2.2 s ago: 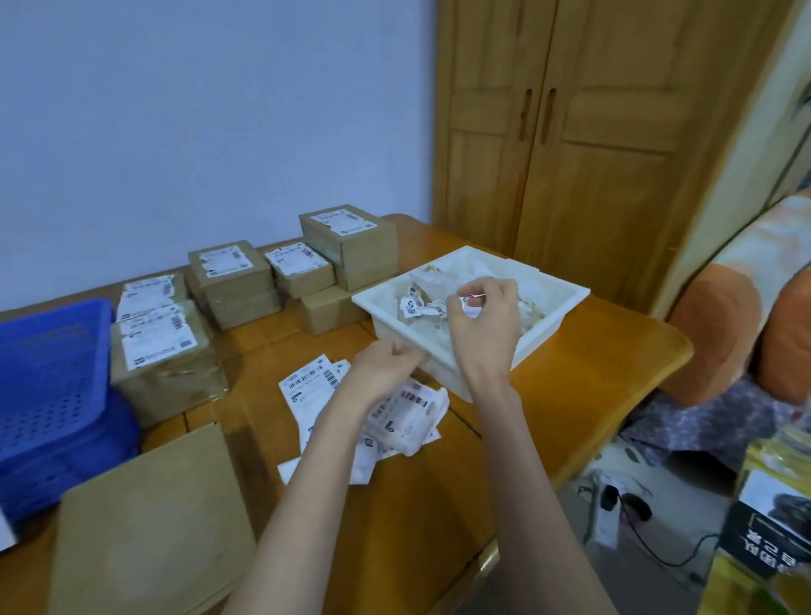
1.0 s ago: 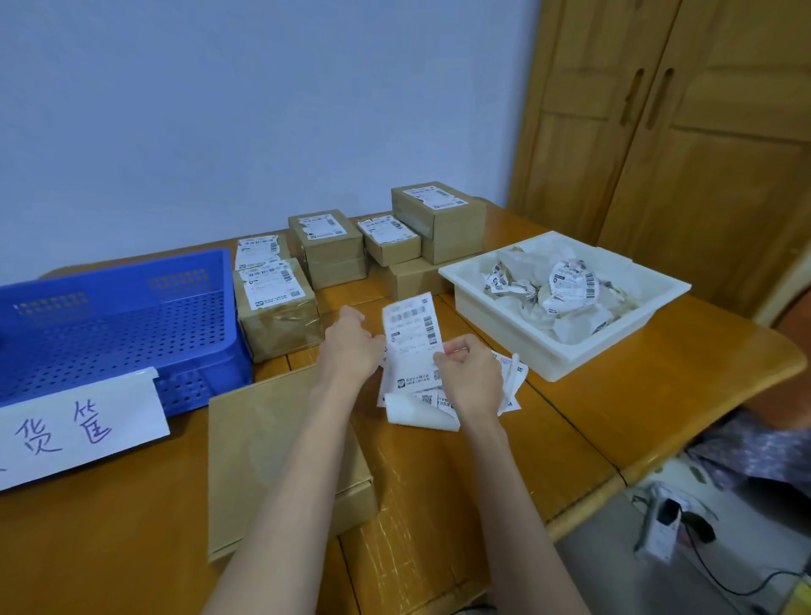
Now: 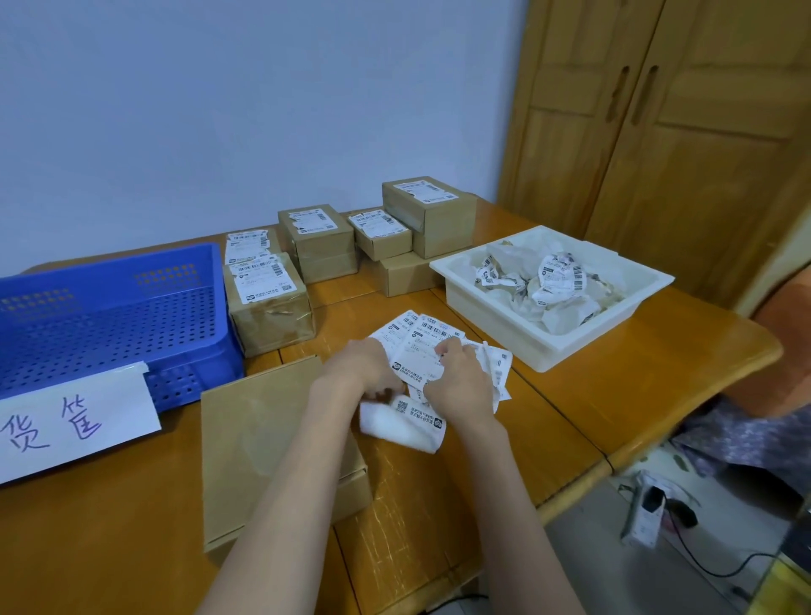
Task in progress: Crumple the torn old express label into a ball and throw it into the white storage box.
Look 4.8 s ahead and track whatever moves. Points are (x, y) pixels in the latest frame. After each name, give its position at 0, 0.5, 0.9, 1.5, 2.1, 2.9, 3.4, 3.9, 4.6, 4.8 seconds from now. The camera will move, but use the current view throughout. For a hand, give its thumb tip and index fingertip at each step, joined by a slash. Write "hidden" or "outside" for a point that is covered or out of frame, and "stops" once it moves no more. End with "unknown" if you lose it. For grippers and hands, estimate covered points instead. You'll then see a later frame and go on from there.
curled white shipping label: (403, 421) (389, 459) (402, 447) (373, 366) (366, 353) (378, 362) (384, 365) (392, 363) stops
left hand: (403, 389)/(387, 381) (390, 422)/(415, 418) (409, 424)/(417, 418) (327, 330)/(351, 323) (354, 335)/(359, 329) (376, 332)/(383, 339) (385, 329)/(387, 339) (379, 330)/(391, 343) (400, 321)/(393, 331) (393, 328)/(395, 337)
right hand: (437, 387)/(436, 349) (410, 386)/(420, 387) (426, 369)/(421, 367) (385, 355)/(389, 340) (370, 336)/(370, 329) (388, 331)/(380, 343) (396, 331)/(384, 344) (405, 334)/(393, 344) (399, 330)/(396, 332) (394, 337)/(392, 337)

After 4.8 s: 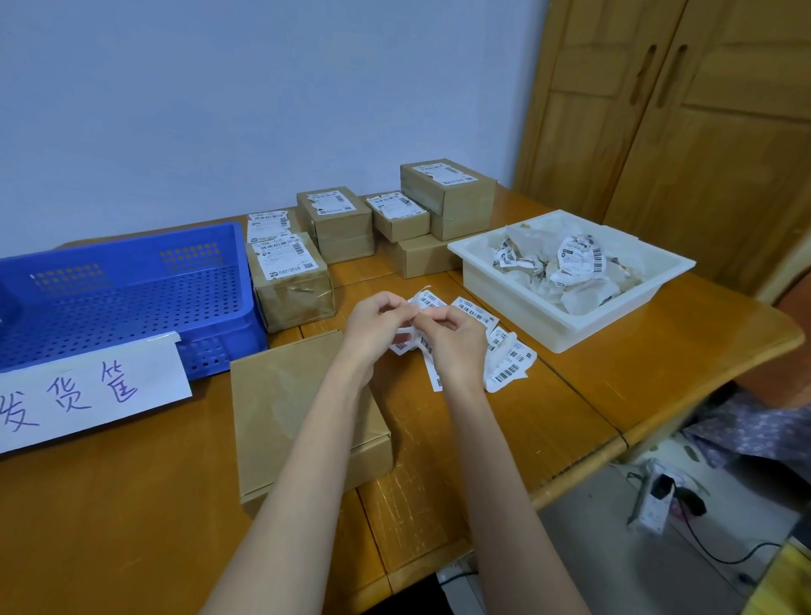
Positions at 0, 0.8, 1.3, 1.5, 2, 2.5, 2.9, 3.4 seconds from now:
curled white shipping label: (411, 332) (415, 322) (416, 322) (418, 322) (415, 312) (416, 320) (418, 318) (410, 325)
left hand: (414, 304)/(416, 313) (397, 305)/(402, 309) (402, 295)/(401, 303) (404, 299)/(402, 305) (418, 301)/(412, 302) (398, 307)/(405, 313) (394, 306)/(403, 308) (411, 292)/(413, 299)
right hand: (415, 313)/(413, 313) (420, 308)/(416, 314) (423, 311)/(421, 312) (430, 315)/(421, 310) (425, 294)/(414, 302) (430, 297)/(420, 310) (433, 312)/(412, 312) (417, 299)/(411, 308)

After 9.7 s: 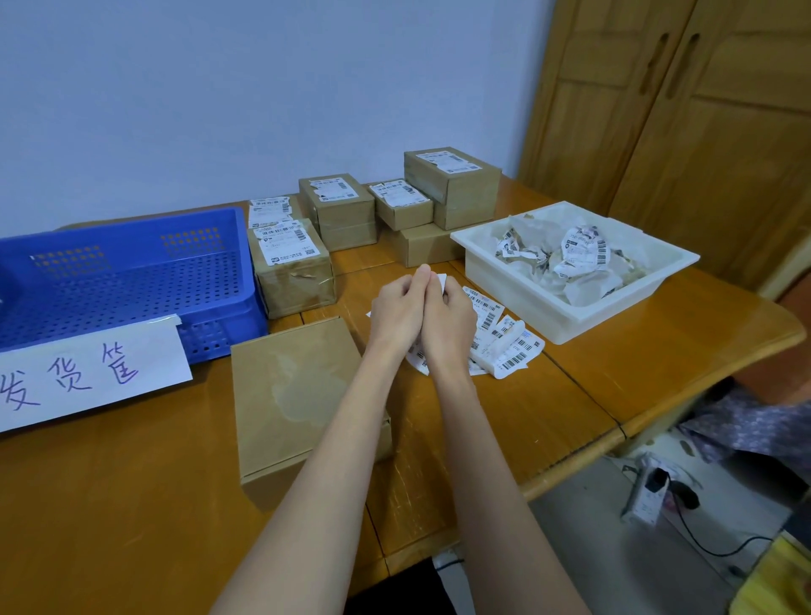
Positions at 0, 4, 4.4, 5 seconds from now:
curled white shipping label: (424, 323) (446, 303) (443, 285) (438, 276)
white label backing paper: hidden (382, 305) (372, 274) (398, 298)
left hand: (423, 263)/(440, 292) (352, 296)/(364, 295) (373, 256)/(385, 275) (416, 271)/(418, 279)
right hand: (435, 273)/(419, 299) (471, 287)/(464, 295) (461, 275)/(466, 278) (453, 272)/(450, 278)

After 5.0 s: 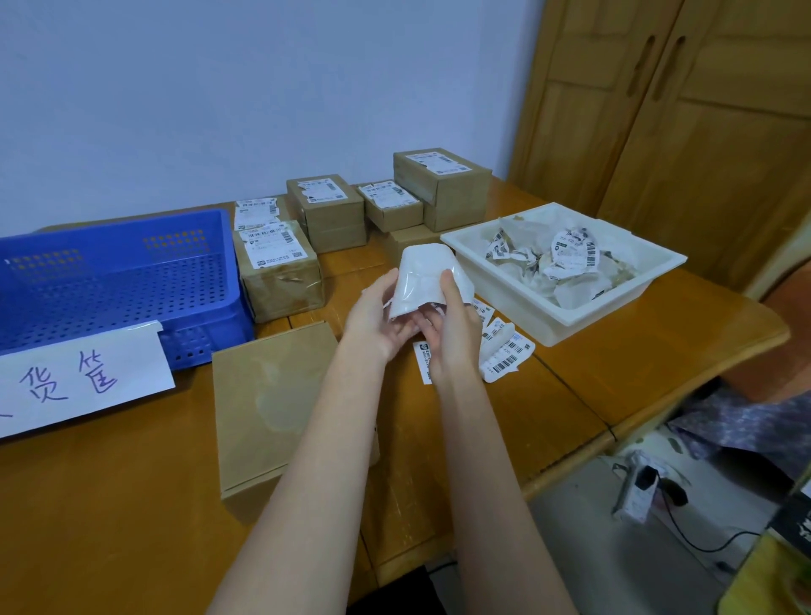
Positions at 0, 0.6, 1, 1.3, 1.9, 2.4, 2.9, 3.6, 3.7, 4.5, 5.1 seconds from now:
curled white shipping label: (427, 279) (414, 294) (409, 305) (410, 319) (422, 318) (419, 313) (415, 306) (430, 298) (437, 301) (436, 290) (435, 282)
white label backing paper: (387, 302) (352, 278) (385, 271) (362, 268) (384, 247) (382, 242) (373, 251) (377, 276) (399, 261) (537, 232) hidden
left hand: (405, 274)/(408, 283) (384, 293)/(369, 277) (404, 290)/(400, 267) (405, 267)/(402, 277) (410, 257)/(405, 277) (407, 257)/(399, 272) (394, 259)/(394, 281) (374, 279)/(383, 275) (386, 263)/(397, 263) (525, 246)/(520, 234) (416, 294)/(413, 287)
right hand: (442, 276)/(439, 281) (456, 291)/(434, 282) (427, 284)/(420, 270) (413, 283)/(415, 287) unknown

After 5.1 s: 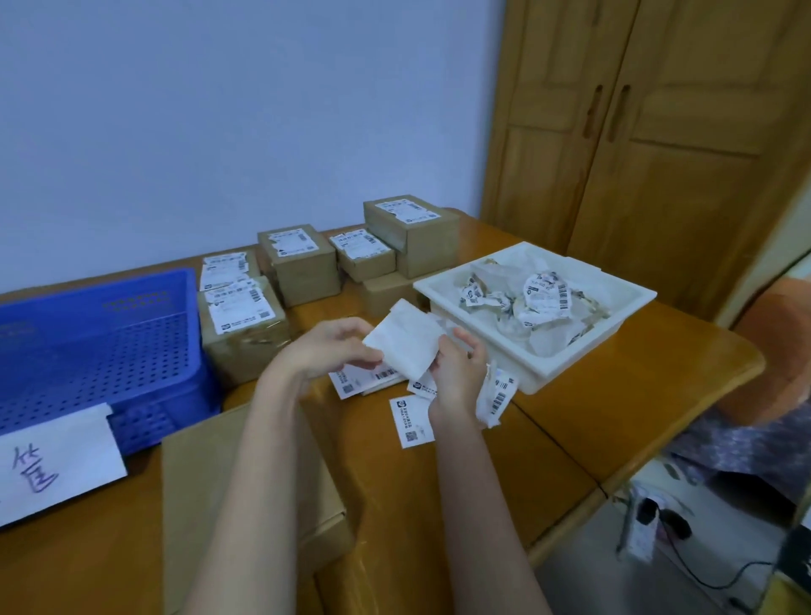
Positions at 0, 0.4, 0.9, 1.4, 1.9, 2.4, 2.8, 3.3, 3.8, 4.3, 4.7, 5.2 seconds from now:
curled white shipping label: (405, 339) (390, 364) (377, 360) (370, 368) (370, 374) (370, 375) (372, 378) (376, 386) (372, 376) (371, 373) (371, 374) (382, 382)
left hand: (386, 354)/(383, 346) (378, 390)/(391, 351) (360, 366)/(367, 348) (359, 363)/(380, 344) (369, 365)/(386, 340) (367, 363)/(391, 341) (374, 362)/(394, 340) (380, 369)/(402, 348) (367, 365)/(386, 343) (366, 362)/(385, 335) (372, 362)/(393, 337) (374, 367)/(393, 346)
right hand: (438, 340)/(448, 327) (421, 347)/(415, 335) (422, 350)/(403, 340) (355, 330)/(374, 337) (381, 335)/(381, 343) (389, 334)/(384, 343) (396, 335)/(390, 345) (407, 340)/(397, 346) (385, 340)/(384, 344) (384, 339)/(381, 342) (385, 334)/(381, 337) (407, 339)/(400, 342)

